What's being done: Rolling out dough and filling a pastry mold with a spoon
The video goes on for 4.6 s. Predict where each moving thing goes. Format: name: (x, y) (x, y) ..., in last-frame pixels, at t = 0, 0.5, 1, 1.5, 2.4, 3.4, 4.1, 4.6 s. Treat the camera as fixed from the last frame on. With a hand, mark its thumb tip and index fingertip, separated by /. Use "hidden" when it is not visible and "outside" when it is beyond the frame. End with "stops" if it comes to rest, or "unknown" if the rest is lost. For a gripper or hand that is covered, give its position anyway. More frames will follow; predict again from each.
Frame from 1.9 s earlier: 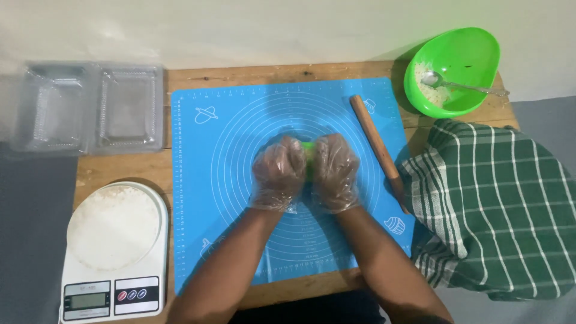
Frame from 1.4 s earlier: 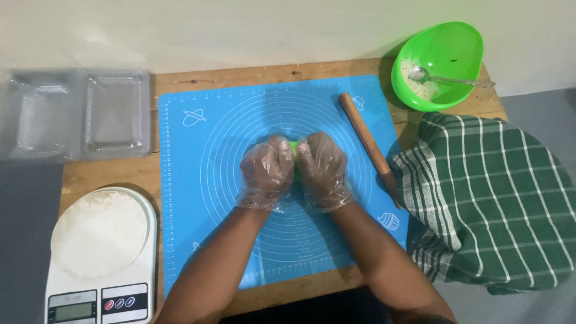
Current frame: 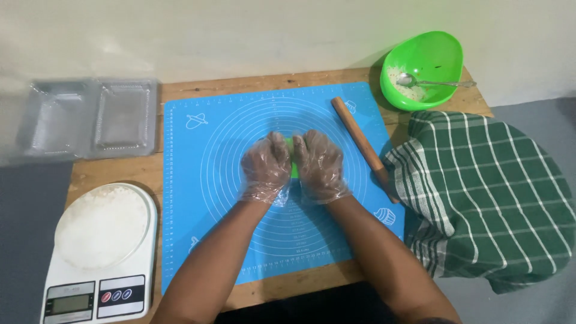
left hand: (279, 135)/(280, 156) (280, 135)/(277, 153) (282, 137)/(278, 151) (284, 140)/(279, 157) (278, 143)/(278, 151) (273, 142)/(271, 141) (280, 147)/(275, 146) (280, 145)/(279, 141)
right hand: (296, 136)/(305, 140) (290, 135)/(303, 145) (302, 147)/(297, 134) (303, 154)/(296, 140) (304, 154)/(296, 140) (300, 149)/(295, 139) stops

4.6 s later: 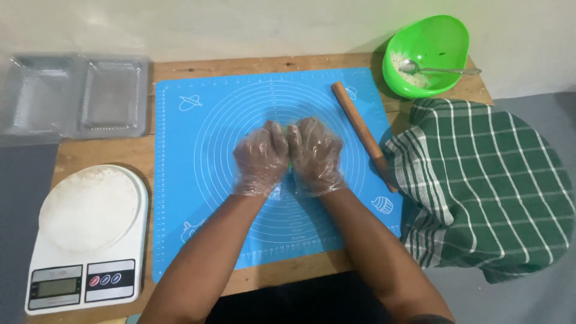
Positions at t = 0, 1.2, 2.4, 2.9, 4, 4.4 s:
green plastic pastry mold: (289, 148) (285, 143) (287, 145) (285, 145) (290, 120) (296, 126)
half-moon filled pastry: hidden hidden hidden hidden (285, 105) (292, 128)
left hand: (278, 129)/(277, 124) (268, 119)/(273, 135) (283, 125)/(276, 136) (267, 120)/(275, 136) (312, 124)/(293, 102) (298, 131)/(292, 106)
right hand: (297, 134)/(297, 123) (296, 131)/(290, 119) (296, 135)/(299, 121) (299, 134)/(293, 122) (325, 117)/(315, 110) (302, 124)/(310, 109)

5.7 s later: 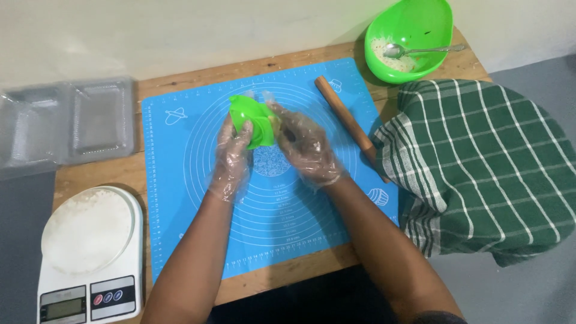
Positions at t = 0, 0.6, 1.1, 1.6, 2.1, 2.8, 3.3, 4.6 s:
green plastic pastry mold: (252, 121) (244, 118) (239, 113) (244, 114) (240, 112) stops
scrap of excess dough: (274, 121) (273, 127) (271, 126) (273, 128) (274, 128) (278, 129) stops
left hand: (257, 117)/(245, 101) (238, 113)/(230, 98) (227, 110)/(232, 101) (233, 111)/(238, 102) (233, 110)/(232, 102) (233, 114)/(230, 104) (231, 114)/(234, 101) (226, 115)/(227, 102)
right hand: (269, 125)/(268, 107) (271, 129)/(272, 125) (275, 127)/(277, 110) (272, 131)/(274, 125) stops

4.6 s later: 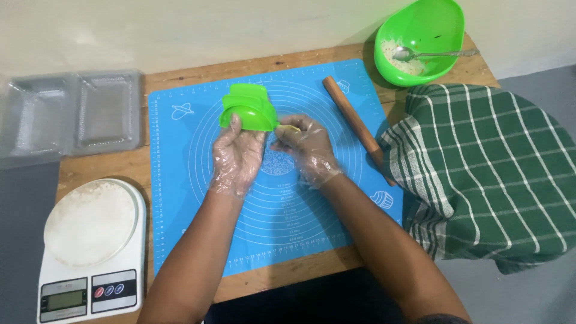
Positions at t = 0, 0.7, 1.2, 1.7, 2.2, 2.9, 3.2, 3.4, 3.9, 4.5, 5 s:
green plastic pastry mold: (248, 108) (247, 108) (250, 108) (250, 108) (260, 118) (268, 129) (267, 129) (264, 129) (263, 130) (272, 122) (261, 117)
left hand: (236, 111)/(237, 98) (243, 115)/(226, 99) (238, 108)/(237, 99) (234, 106)/(241, 100) (242, 110)/(247, 97) (262, 114)/(262, 91) (262, 113)/(259, 91) (261, 112)/(250, 90) (275, 117)/(257, 92) (276, 125)/(264, 99) (243, 117)/(242, 93)
right hand: (275, 129)/(280, 120) (279, 128)/(279, 127) (290, 120)/(288, 118) (299, 121)/(290, 120) (304, 110)/(297, 125) (276, 123)/(270, 130) (274, 124)/(269, 133) (266, 131)/(271, 139) (270, 126)/(267, 137) (287, 130)/(279, 139) (284, 125)/(273, 126)

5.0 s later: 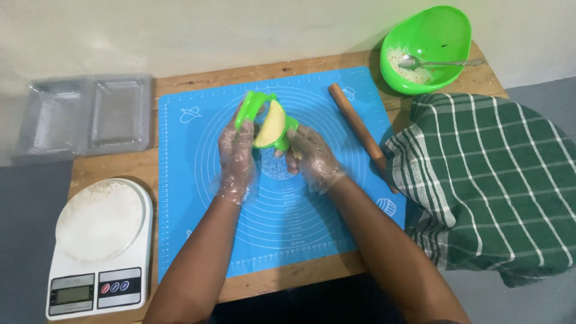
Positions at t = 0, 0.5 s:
green plastic pastry mold: (265, 121) (273, 111)
right hand: (288, 130)/(277, 130) (292, 129)/(293, 132)

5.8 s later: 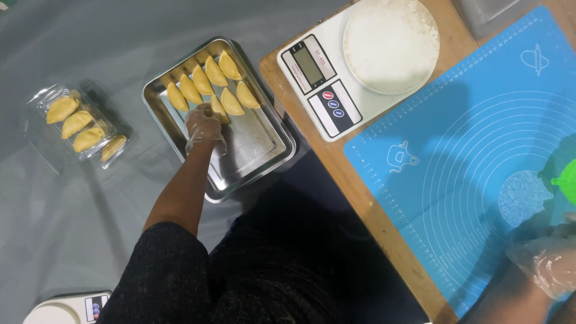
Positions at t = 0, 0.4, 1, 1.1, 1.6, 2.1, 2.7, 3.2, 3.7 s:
green plastic pastry mold: hidden outside outside outside outside (568, 137) outside outside outside
left hand: (220, 115)/(212, 107) (182, 98)/(180, 100) outside outside outside (554, 99)/(560, 88) outside (537, 131)/(553, 108) outside

